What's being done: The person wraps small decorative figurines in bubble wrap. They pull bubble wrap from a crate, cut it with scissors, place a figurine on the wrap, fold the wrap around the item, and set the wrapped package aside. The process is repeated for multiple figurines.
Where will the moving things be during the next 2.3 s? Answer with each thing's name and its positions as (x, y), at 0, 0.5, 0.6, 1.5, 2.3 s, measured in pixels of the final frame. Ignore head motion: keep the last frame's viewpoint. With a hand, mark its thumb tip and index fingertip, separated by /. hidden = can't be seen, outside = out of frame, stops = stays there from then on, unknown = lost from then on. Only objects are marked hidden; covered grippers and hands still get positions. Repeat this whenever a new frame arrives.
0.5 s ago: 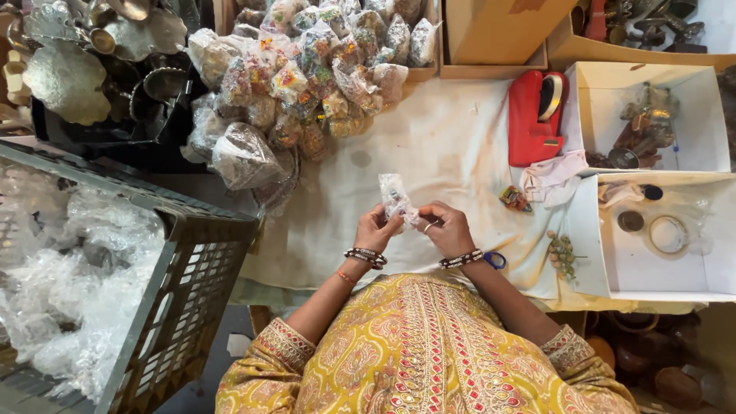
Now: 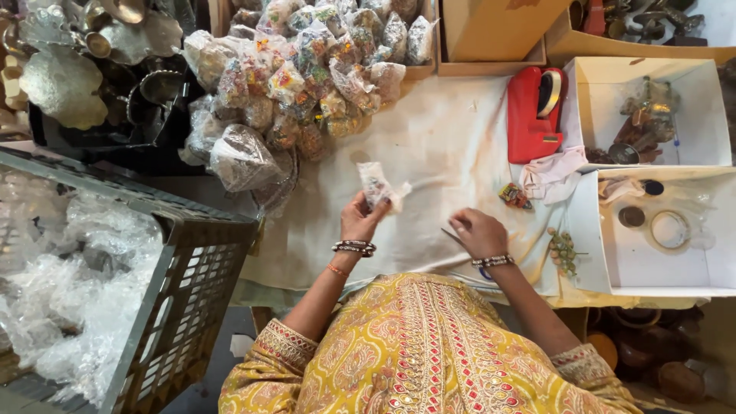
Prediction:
small bubble-wrapped figurine: (381, 189) (362, 191) stops
blue-handled scissors: (469, 251) (478, 251) (479, 251) (432, 238) (401, 233)
left hand: (388, 203)/(385, 194) (369, 202)/(364, 198) stops
right hand: (451, 222)/(455, 219) (485, 266)/(493, 248) (491, 271)/(494, 250) (440, 258)/(445, 234) (414, 252)/(415, 223)

